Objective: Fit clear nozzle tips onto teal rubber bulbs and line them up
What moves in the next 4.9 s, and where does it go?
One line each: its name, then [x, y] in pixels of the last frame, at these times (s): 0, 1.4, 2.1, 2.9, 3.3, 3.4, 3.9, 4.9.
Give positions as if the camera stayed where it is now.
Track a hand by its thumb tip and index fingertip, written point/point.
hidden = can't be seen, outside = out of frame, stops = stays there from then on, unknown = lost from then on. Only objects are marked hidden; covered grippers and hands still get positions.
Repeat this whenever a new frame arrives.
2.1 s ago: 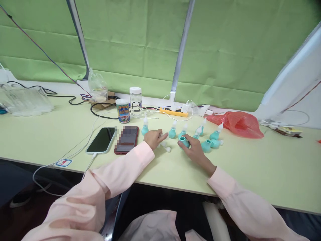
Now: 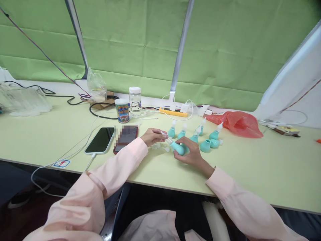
teal rubber bulb: [179, 149] [182, 144] [182, 147] [187, 142] [189, 142] [189, 143] [183, 146] [184, 144]
clear nozzle tip: [169, 141] [172, 141] [172, 145] [174, 137] [176, 137] [176, 137] [172, 142] [171, 145]
left hand: [168, 138]/[166, 135] [173, 142]/[173, 143] [170, 144]/[170, 146] [165, 131]/[166, 132] [165, 142]/[166, 143] [165, 144]/[165, 145] [175, 141]/[169, 146] [175, 136]/[165, 147]
right hand: [177, 150]/[176, 145] [182, 147]/[177, 142] [181, 150]/[175, 148] [184, 144]/[184, 138] [185, 144]/[186, 138] [184, 144]/[185, 138] [177, 149]/[178, 142] [179, 151]/[179, 144]

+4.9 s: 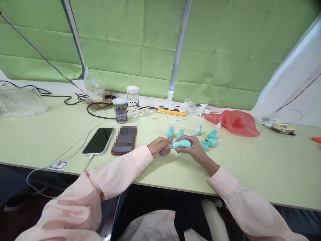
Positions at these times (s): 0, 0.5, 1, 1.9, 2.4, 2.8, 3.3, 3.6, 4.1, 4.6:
teal rubber bulb: [183, 144] [191, 137] [188, 137] [174, 142] stops
teal rubber bulb: [180, 135] [180, 135] [180, 135] [180, 135] [180, 135] [183, 137] [186, 141] [183, 149] [187, 146] [182, 148]
clear nozzle tip: [170, 145] [164, 134] hidden hidden hidden hidden hidden hidden hidden hidden
clear nozzle tip: [183, 126] [183, 126] hidden hidden hidden hidden hidden [174, 143] [184, 137] [172, 141]
left hand: [173, 136]/[163, 146] [167, 136]/[161, 136] [161, 137]/[157, 136] [171, 134]/[173, 128] [168, 136]/[173, 135] [168, 140]/[176, 137] [173, 130]/[172, 132] [178, 134]/[172, 145] [165, 137]/[162, 134] [172, 134]/[169, 141]
right hand: [177, 150]/[177, 143] [188, 137]/[190, 132] [183, 137]/[183, 133] [175, 143]/[175, 138] [180, 137]/[181, 131] [178, 136]/[176, 131] [182, 142]/[180, 136] [177, 150]/[173, 149] [182, 147]/[180, 143] [176, 148]/[176, 140]

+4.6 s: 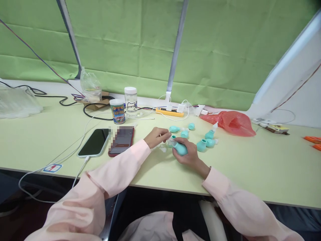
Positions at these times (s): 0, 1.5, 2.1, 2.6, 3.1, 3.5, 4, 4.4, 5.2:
teal rubber bulb: [180, 148] [180, 148] [179, 158] [182, 148] stops
teal rubber bulb: [181, 149] [185, 140] stops
clear nozzle tip: [171, 142] [172, 136] [169, 136] [169, 135] [176, 140] [177, 140] [177, 142] [178, 142] [176, 144]
left hand: [171, 135]/[168, 142] [173, 132]/[171, 140] [170, 139]/[167, 132] [171, 140]/[170, 134] [177, 145]/[177, 139] [175, 141]/[177, 142] [175, 142]/[176, 143] [175, 142]/[175, 143] [173, 143]/[171, 144]
right hand: [175, 149]/[175, 141] [184, 138]/[186, 137] [189, 161]/[174, 158] [182, 149]/[182, 147] [178, 144]/[177, 140] [177, 144]/[177, 140] [179, 146]/[177, 142] [179, 145]/[178, 140] [177, 148]/[175, 144]

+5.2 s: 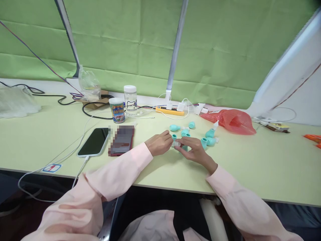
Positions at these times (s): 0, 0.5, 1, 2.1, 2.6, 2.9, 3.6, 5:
teal rubber bulb: [211, 141] [211, 141] [211, 141] [211, 141] [211, 141] [210, 141] [210, 142] [184, 140]
clear nozzle tip: [176, 143] [177, 141] [178, 141] [173, 149] [172, 149] [172, 149] [172, 149] hidden
clear nozzle tip: [217, 140] [217, 140] [217, 140] [217, 140] hidden hidden hidden [175, 148]
left hand: [173, 142]/[171, 144] [174, 142]/[177, 135] [174, 140]/[175, 141] [163, 141]/[163, 141] [162, 143]/[162, 143] [163, 143]/[162, 143] [165, 142]/[163, 141] [179, 154]/[172, 149]
right hand: [177, 148]/[175, 144] [179, 145]/[177, 141] [179, 143]/[177, 140] [174, 152]/[173, 149] [190, 129]/[187, 124] [199, 128]/[196, 125] [214, 148]/[208, 140] [175, 145]/[177, 144]

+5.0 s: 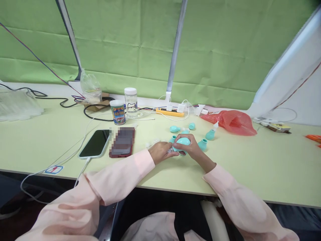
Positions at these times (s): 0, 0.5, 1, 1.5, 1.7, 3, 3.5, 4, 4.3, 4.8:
teal rubber bulb: [183, 141] [196, 133] [196, 130] [193, 137] stops
clear nozzle tip: [174, 149] [169, 144] [169, 144] [168, 147] [167, 147] [175, 143] [172, 144] [176, 140] [176, 141] [177, 144]
left hand: [178, 154]/[172, 150] [175, 148]/[171, 144] [174, 146]/[171, 145] [168, 149]/[165, 152] [169, 150]/[165, 154] [164, 142]/[162, 137] [167, 141]/[169, 137] [171, 143]/[174, 140] [172, 143]/[173, 143] [173, 147]/[173, 147]
right hand: [174, 146]/[176, 145] [197, 128]/[193, 130] [196, 129]/[201, 127] [189, 133]/[192, 125] [171, 149]/[171, 141] [173, 143]/[177, 148] [170, 147]/[168, 144] [174, 144]/[173, 145] [173, 146]/[173, 146] [175, 148]/[174, 149]

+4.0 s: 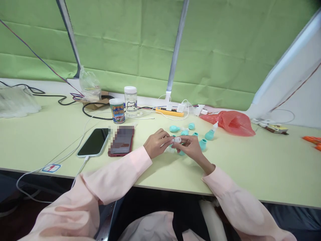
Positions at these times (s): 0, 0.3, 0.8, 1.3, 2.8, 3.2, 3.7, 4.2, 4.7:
teal rubber bulb: [209, 135] [209, 135] [209, 135] [209, 135] [209, 135] [208, 134] [180, 147] [179, 151] [179, 148]
clear nozzle tip: [177, 140] [176, 140] [177, 144] [177, 142] [169, 150] [169, 150] hidden hidden hidden
clear nozzle tip: [215, 127] [215, 127] [215, 127] [215, 127] [215, 127] [212, 125] [173, 142] [172, 146] [171, 141]
left hand: [172, 142]/[175, 140] [172, 143]/[173, 143] [174, 146]/[173, 147] [174, 141]/[173, 143] [164, 143]/[164, 144] [165, 142]/[163, 142] [171, 140]/[165, 143] [168, 132]/[162, 142] [165, 139]/[168, 139]
right hand: [174, 144]/[173, 145] [173, 145]/[173, 146] [175, 148]/[174, 148] [176, 147]/[174, 147] [217, 120]/[241, 109] [208, 130]/[212, 128] [175, 148]/[173, 141] [174, 151]/[172, 145] [172, 148]/[173, 142]

